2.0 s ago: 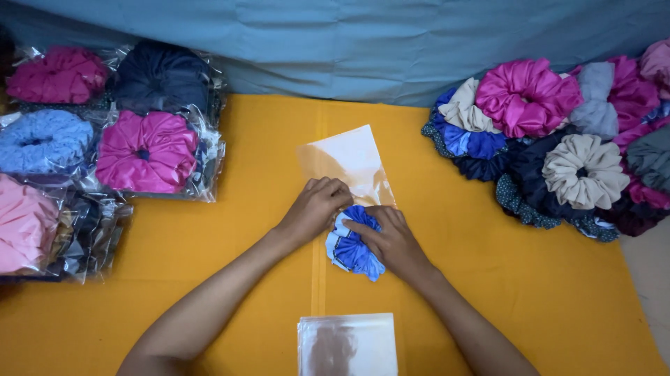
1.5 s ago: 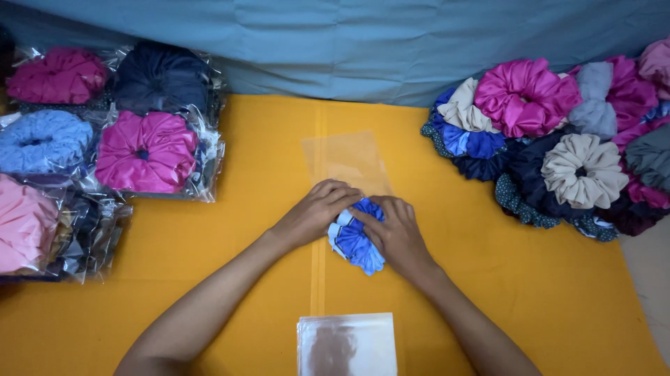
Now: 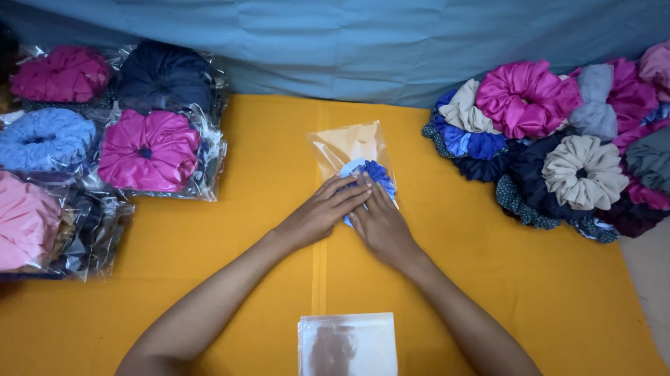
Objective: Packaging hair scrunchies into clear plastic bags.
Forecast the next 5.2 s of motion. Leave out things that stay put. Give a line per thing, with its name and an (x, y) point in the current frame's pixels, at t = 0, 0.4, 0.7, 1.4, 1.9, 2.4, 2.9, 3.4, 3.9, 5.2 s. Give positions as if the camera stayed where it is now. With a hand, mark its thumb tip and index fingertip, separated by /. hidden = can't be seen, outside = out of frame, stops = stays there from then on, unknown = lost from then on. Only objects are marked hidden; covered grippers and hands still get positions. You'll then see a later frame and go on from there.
two-tone blue scrunchie: (366, 190) (360, 176) (363, 183) (363, 193) (364, 195) (362, 184) (362, 182) (361, 182) (362, 184) (367, 178)
clear plastic bag: (354, 170) (352, 170) (359, 181) (362, 191) (363, 195) (363, 196) (363, 195) (361, 195) (363, 197) (365, 191)
left hand: (339, 214)/(368, 195) (339, 210)/(369, 193) (343, 216)/(374, 200) (355, 251)/(367, 242) (350, 269)/(361, 242) (338, 282)/(354, 253) (340, 284)/(354, 254) (338, 280)/(355, 253) (338, 284)/(355, 263) (376, 196)/(393, 182)
right hand: (349, 214)/(349, 197) (347, 202)/(344, 177) (350, 210)/(351, 178) (346, 209)/(344, 178) (345, 211)/(342, 182) (346, 193)/(342, 165) (344, 188)/(339, 162) (340, 224)/(335, 194) (338, 223)/(335, 190) (346, 236)/(354, 208)

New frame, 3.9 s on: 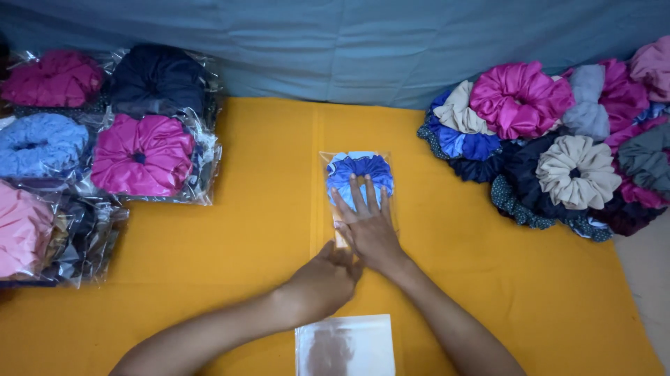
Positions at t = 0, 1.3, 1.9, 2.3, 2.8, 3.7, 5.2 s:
clear plastic bag: (360, 196) (362, 190) (362, 192) (363, 192) (362, 192) (360, 178) (367, 179)
left hand: (337, 284)/(353, 262) (373, 195)/(390, 180) (371, 200)/(393, 189) (372, 201)/(392, 189) (369, 203)/(392, 193) (368, 209)/(373, 202) (337, 200)/(332, 198)
right hand: (336, 223)/(332, 190) (344, 235)/(352, 207) (376, 231)/(375, 223) (402, 211)/(406, 190) (408, 220)/(392, 211) (395, 203)/(393, 199) (399, 203)/(399, 197)

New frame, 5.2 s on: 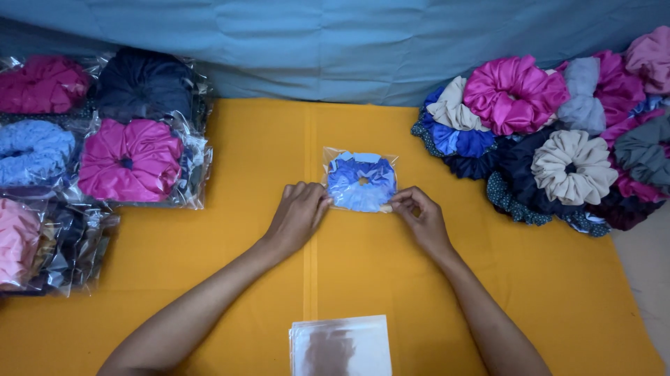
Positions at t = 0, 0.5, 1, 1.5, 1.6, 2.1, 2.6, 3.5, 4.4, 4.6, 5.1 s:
two-tone blue scrunchie: (361, 183) (361, 184) (360, 183) (360, 176) (360, 173) (359, 199) (360, 204) (359, 203) (353, 206) stops
clear plastic bag: (360, 182) (359, 183) (359, 182) (359, 176) (359, 173) (358, 199) (359, 205) stops
left hand: (330, 203)/(325, 202) (328, 200)/(331, 194) (325, 216)/(332, 192) (326, 197)/(330, 185) (329, 185)/(329, 179) (329, 184)/(312, 159) (337, 193)/(331, 167) (359, 209)/(358, 177) stops
right hand: (393, 205)/(392, 199) (392, 205)/(389, 191) (385, 222)/(386, 191) (395, 197)/(388, 179) (395, 190)/(392, 176) (389, 181)/(391, 169) (385, 189)/(391, 167) (385, 187)/(384, 168) (364, 204)/(366, 174) stops

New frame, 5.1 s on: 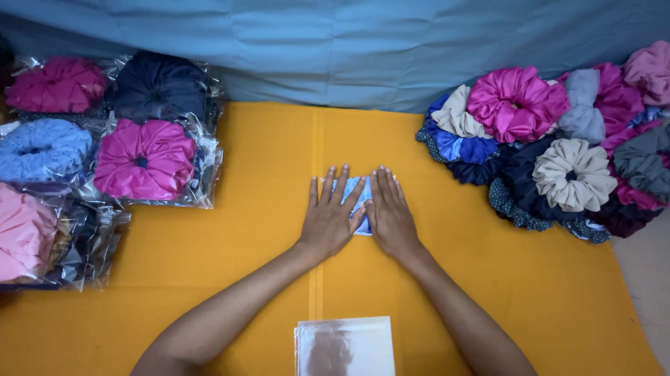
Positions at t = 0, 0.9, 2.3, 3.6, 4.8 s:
left hand: (364, 210)/(364, 180) (363, 209)/(363, 181) (359, 213)/(352, 183) (360, 213)/(353, 183) (339, 205)/(331, 171)

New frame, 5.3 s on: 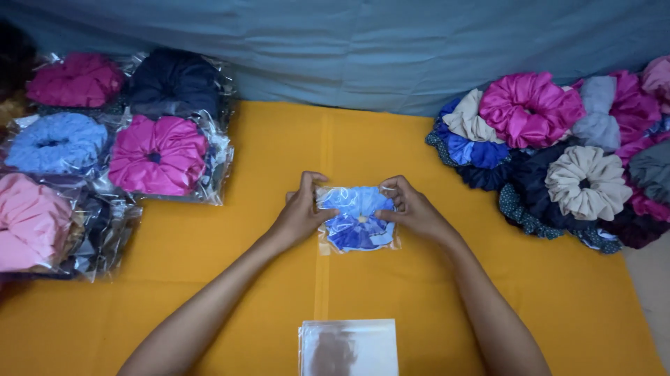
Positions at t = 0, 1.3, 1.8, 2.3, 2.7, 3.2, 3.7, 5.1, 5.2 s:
two-tone blue scrunchie: (359, 218) (195, 241) (187, 239) (187, 238) (189, 242) (190, 241) (181, 236) stops
clear plastic bag: (358, 219) (194, 241) (184, 241) (183, 240) (186, 242) (187, 242) (181, 237) stops
left hand: (337, 214)/(323, 183) (161, 230)/(152, 214) (199, 241)/(162, 219) (198, 239)/(161, 218) (194, 230)/(167, 210) (181, 217)/(166, 207) (264, 221)/(261, 213) (565, 179)/(559, 156) (562, 176)/(558, 160)
right hand: (377, 217)/(382, 186) (217, 238)/(223, 207) (207, 234)/(218, 210) (211, 230)/(217, 211) (216, 218)/(220, 204) (226, 220)/(220, 203) (322, 181)/(317, 168) (616, 186)/(639, 186) (611, 186)/(632, 187)

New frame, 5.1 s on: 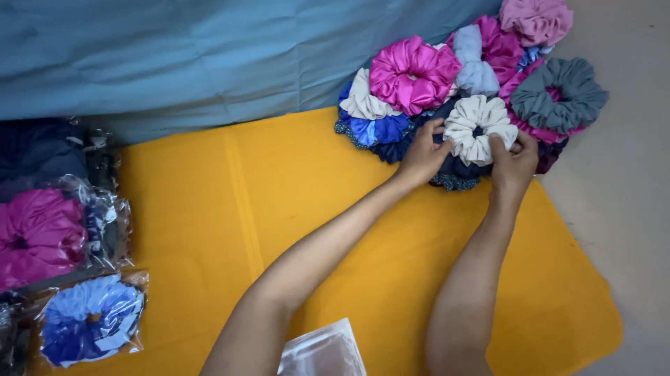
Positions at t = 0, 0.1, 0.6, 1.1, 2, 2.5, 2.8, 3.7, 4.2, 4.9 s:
cream scrunchie: (479, 129) (480, 130) (475, 130) (385, 132) (276, 225) (273, 225) (270, 223) (270, 222) (269, 228) (271, 233)
left hand: (451, 142)/(442, 121) (450, 139)/(445, 124) (459, 134)/(446, 131) (367, 138)/(349, 136) (258, 238)/(259, 229) (249, 242)/(253, 232) (240, 239)/(250, 227) (249, 248)/(250, 231) (252, 251)/(261, 239) (257, 265)/(259, 245)
right hand: (495, 135)/(514, 129) (492, 136)/(510, 131) (492, 129)/(505, 125) (399, 129)/(409, 117) (272, 215)/(267, 193) (276, 212)/(267, 188) (265, 257)/(261, 229) (278, 243)/(265, 236) (284, 243)/(276, 244) (268, 263)/(269, 251)

